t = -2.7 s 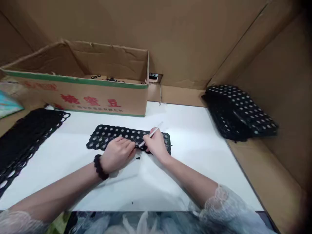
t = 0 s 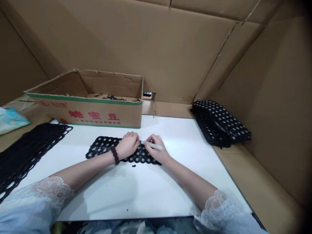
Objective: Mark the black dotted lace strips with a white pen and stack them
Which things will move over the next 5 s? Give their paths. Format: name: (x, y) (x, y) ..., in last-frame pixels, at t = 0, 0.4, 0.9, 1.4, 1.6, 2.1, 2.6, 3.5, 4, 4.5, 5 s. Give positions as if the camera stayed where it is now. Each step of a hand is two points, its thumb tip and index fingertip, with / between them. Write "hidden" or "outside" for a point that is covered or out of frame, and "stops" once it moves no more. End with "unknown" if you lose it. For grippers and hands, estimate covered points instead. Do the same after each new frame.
black dotted lace strip: (124, 150) (124, 150) (123, 149) (126, 149) (127, 151) (126, 151) (124, 150) (126, 152) (126, 156) (128, 151) (129, 150)
white pen: (152, 145) (155, 147) (152, 151) (160, 141) (156, 145) (156, 145) (153, 151) (155, 147) (151, 154) (155, 145) (154, 146)
left hand: (139, 140)/(138, 141) (135, 141)/(139, 141) (138, 143)/(138, 146) (140, 140)/(138, 142) (140, 143)/(138, 143) (139, 145)/(136, 146) (139, 144)/(138, 147) (139, 151)/(133, 146) (140, 150)/(136, 152) (138, 146)/(135, 138) (135, 152)/(132, 152)
right hand: (147, 144)/(148, 144) (148, 144)/(147, 147) (144, 145)/(145, 146) (150, 140)/(151, 148) (148, 144)/(150, 151) (148, 143)/(148, 151) (145, 143)/(146, 145) (146, 145)/(150, 150) (143, 146)/(143, 148) (146, 142)/(149, 148) (147, 147)/(149, 150)

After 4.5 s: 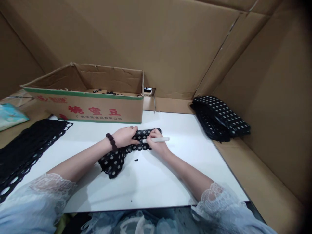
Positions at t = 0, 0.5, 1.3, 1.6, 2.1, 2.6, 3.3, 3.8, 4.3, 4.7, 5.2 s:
black dotted lace strip: (130, 146) (131, 145) (131, 144) (132, 144) (133, 143) (131, 142) (121, 143) (124, 142) stops
white pen: (156, 140) (156, 141) (155, 138) (154, 135) (148, 132) (158, 129) (158, 130) (158, 130) (157, 133) (160, 133) (158, 137)
left hand: (140, 141)/(136, 134) (137, 147)/(134, 147) (140, 144)/(136, 147) (141, 144)/(137, 146) (139, 143)/(136, 146) (120, 153)/(129, 137) (100, 142)/(99, 144) (141, 134)/(141, 133) (142, 134)/(145, 134) (143, 133)/(144, 135) (145, 135)/(143, 137)
right hand: (148, 137)/(151, 143) (148, 142)/(150, 145) (148, 140)/(149, 141) (147, 140)/(149, 143) (144, 138)/(145, 141) (152, 130)/(153, 136) (152, 130)/(154, 137) (151, 129)/(151, 132) (150, 133)/(151, 136) (152, 132)/(152, 135) (148, 135)/(149, 137)

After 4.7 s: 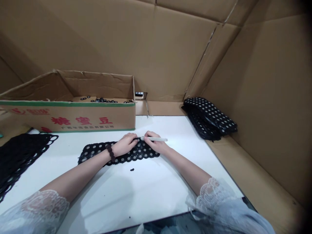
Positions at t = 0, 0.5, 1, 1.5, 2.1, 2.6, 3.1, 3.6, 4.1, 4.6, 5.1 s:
white pen: (154, 138) (153, 142) (150, 139) (155, 139) (150, 142) (148, 138) (155, 140) (154, 141) (152, 147) (152, 141) (155, 141)
left hand: (138, 139)/(138, 142) (139, 141)/(137, 144) (138, 138)/(136, 141) (140, 145)/(136, 141) (139, 145)/(137, 143) (138, 142)/(135, 141) (138, 143)/(135, 142) (138, 148)/(133, 149) (138, 146)/(135, 148) (139, 144)/(141, 143) (139, 151)/(137, 149)
right hand: (146, 138)/(147, 141) (142, 141)/(144, 143) (142, 135)/(143, 136) (144, 141)/(145, 143) (140, 141)/(143, 145) (142, 135)/(143, 139) (144, 142)/(146, 146) (143, 143)/(145, 147) (141, 144)/(143, 147) (142, 139)/(144, 142) (143, 143)/(147, 147)

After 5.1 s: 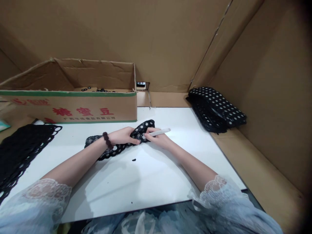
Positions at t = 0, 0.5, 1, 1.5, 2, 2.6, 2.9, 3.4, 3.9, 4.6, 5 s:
white pen: (157, 133) (155, 135) (150, 138) (158, 132) (161, 129) (160, 131) (158, 133) (158, 135) (160, 132) (150, 134) (158, 131)
left hand: (141, 142)/(139, 141) (141, 141)/(134, 141) (140, 139)/(135, 139) (135, 137)/(128, 132) unknown
right hand: (145, 135)/(149, 139) (145, 136)/(149, 140) (142, 133)/(142, 135) (147, 135)/(150, 139) (151, 132)/(154, 137) (148, 132)/(152, 137) (147, 132)/(150, 136) (147, 132)/(150, 136) (148, 130)/(151, 135) (144, 130)/(145, 134) (146, 133)/(150, 138)

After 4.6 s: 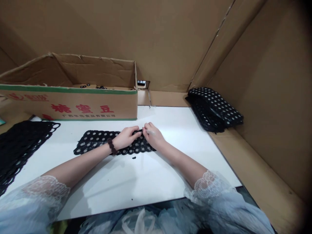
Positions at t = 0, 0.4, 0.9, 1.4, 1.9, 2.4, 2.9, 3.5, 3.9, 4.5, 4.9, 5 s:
white pen: (150, 132) (159, 130) (159, 133) (158, 130) (159, 131) (152, 137) (158, 131) (157, 137) (153, 134) (160, 130) stops
left hand: (141, 133)/(137, 136) (142, 132)/(137, 135) (143, 137)/(137, 138) (141, 133)/(142, 133) (142, 137)/(139, 136) (142, 134)/(142, 135) (142, 134)/(141, 133) (142, 139)/(142, 139) (142, 135)/(141, 136) (141, 141)/(138, 141) stops
right hand: (144, 128)/(146, 132) (147, 131)/(150, 136) (147, 133)/(150, 138) (147, 131)/(150, 136) (147, 131)/(151, 136) (143, 131)/(143, 133) (147, 134)/(152, 138) (145, 136)/(149, 139) (145, 131)/(146, 134) (147, 133)/(153, 136) (147, 134)/(151, 138) (146, 134)/(151, 138)

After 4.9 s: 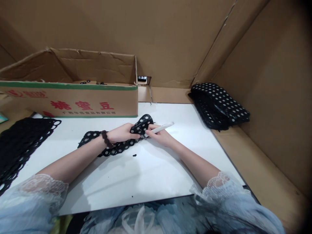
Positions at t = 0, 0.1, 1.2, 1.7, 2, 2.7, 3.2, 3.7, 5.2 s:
white pen: (160, 129) (160, 129) (154, 132) (162, 126) (167, 123) (167, 127) (166, 126) (167, 128) (167, 125)
left hand: (142, 137)/(140, 137) (143, 137)/(140, 137) (143, 136)/(141, 137) (142, 129)/(136, 127) (139, 130)/(134, 130) (145, 130)/(141, 133) (146, 130)/(140, 135) (145, 130)/(142, 135) (143, 128)/(139, 132)
right hand: (147, 131)/(151, 136) (146, 131)/(151, 136) (145, 129)/(150, 133) (149, 129)/(154, 135) (154, 123)/(157, 129) (153, 124)/(157, 131) (153, 123)/(158, 131) (154, 123)/(158, 131) (152, 125)/(156, 131)

